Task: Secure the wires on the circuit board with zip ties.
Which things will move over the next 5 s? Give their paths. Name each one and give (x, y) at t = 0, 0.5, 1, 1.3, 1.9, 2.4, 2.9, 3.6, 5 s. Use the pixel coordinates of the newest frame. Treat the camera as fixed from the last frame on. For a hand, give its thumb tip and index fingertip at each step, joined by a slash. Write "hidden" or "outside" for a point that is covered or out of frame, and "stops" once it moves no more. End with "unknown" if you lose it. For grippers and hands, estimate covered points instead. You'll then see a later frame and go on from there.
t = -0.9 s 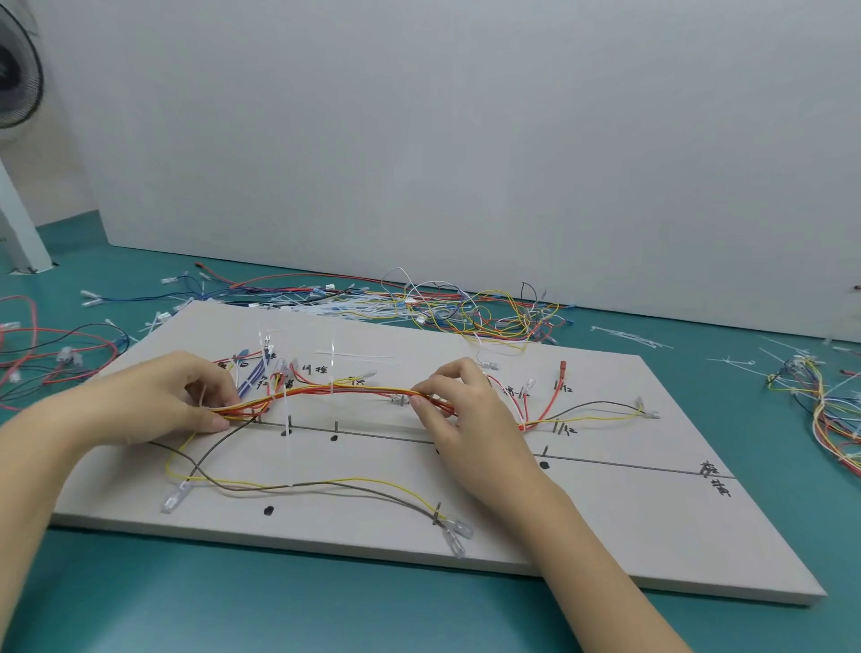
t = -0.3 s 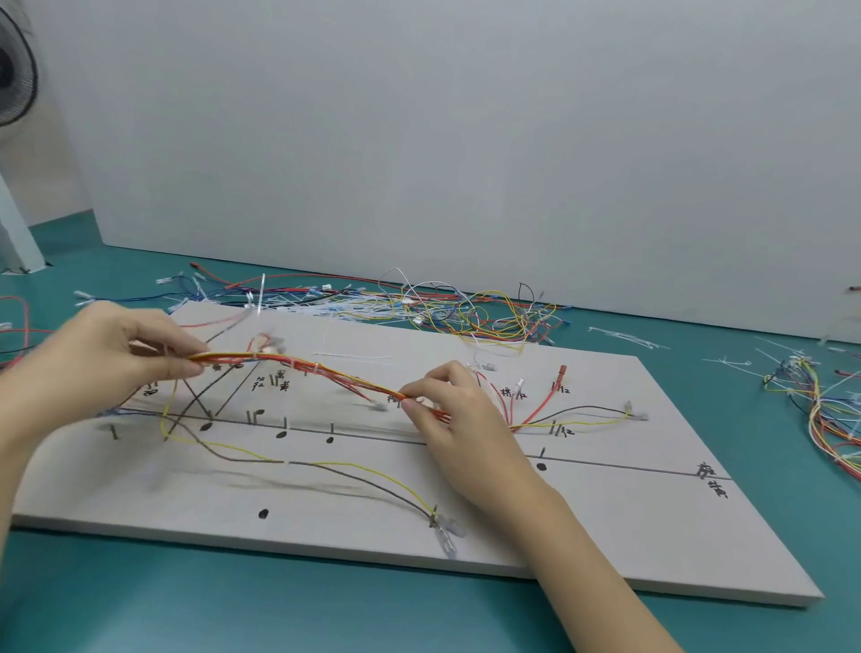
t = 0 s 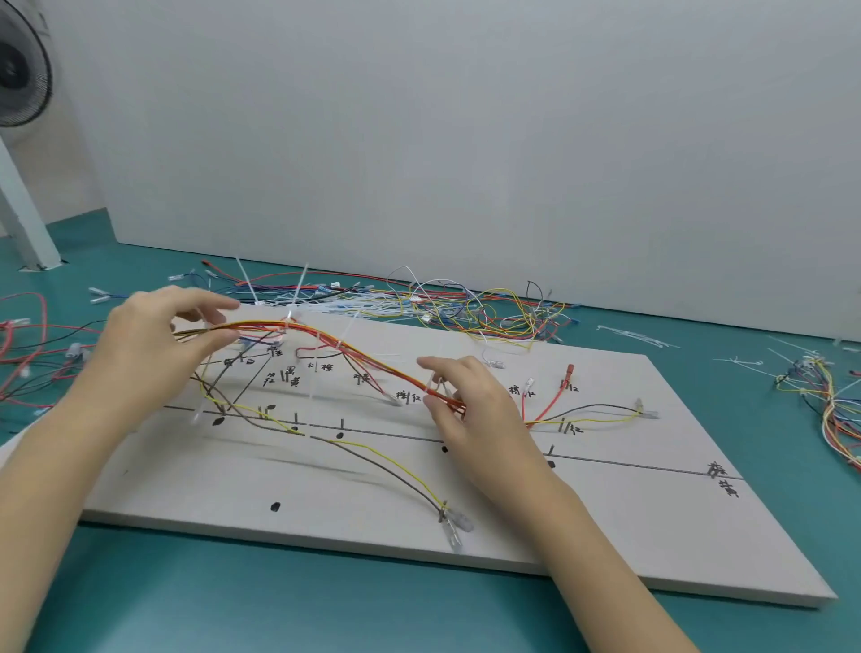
multicolored wire harness with zip ties: (326, 338) (326, 379) (302, 374) (298, 385) (317, 388) (316, 392) (312, 396) (364, 401) (401, 375)
left hand: (238, 333)/(241, 307) (232, 367)/(248, 366) (197, 311)/(210, 292) (216, 299)/(213, 298) (127, 351)/(117, 365) (140, 377)/(130, 364) (145, 311)/(151, 306) (324, 284)/(271, 269) (418, 301)/(391, 262)
right hand: (428, 393)/(414, 359) (457, 386)/(425, 377) (430, 423)/(378, 401) (417, 429)/(367, 406) (429, 398)/(397, 390) (425, 402)/(394, 391) (435, 407)/(393, 401) (444, 393)/(461, 432) (367, 408)/(388, 392)

